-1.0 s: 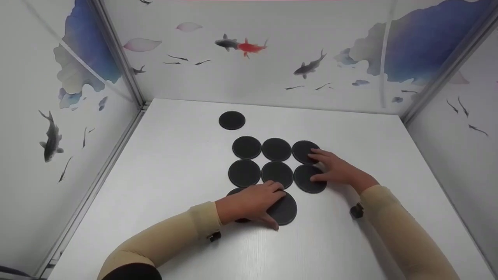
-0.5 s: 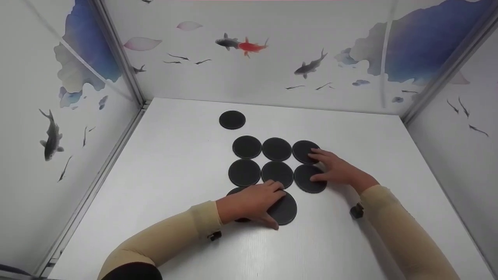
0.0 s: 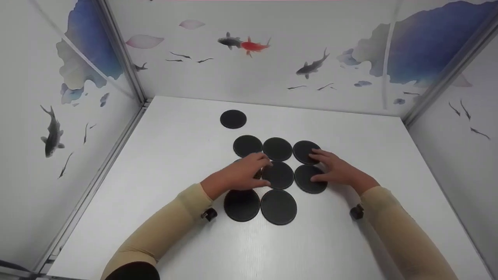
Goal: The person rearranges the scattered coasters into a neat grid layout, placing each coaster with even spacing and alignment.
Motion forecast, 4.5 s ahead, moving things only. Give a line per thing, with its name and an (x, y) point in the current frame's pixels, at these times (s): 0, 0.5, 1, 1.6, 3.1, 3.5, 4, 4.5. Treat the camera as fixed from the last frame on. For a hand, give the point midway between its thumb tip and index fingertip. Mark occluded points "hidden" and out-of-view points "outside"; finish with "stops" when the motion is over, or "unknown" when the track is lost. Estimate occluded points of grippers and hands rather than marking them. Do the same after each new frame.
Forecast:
round black coaster: (233, 119) (233, 119) (233, 119) (234, 118) (238, 120) (247, 125) (266, 134) (283, 149)
left hand: (274, 175) (246, 134) (238, 118) (239, 119) (243, 123) (253, 126) (271, 136) (287, 150)

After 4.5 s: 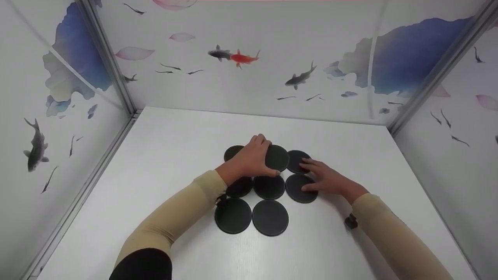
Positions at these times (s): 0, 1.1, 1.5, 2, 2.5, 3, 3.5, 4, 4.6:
round black coaster: (273, 159) (298, 190) (302, 201) (308, 212) (307, 220) stops
left hand: (278, 159) (302, 190) (306, 201) (311, 211) (311, 218) (312, 221) stops

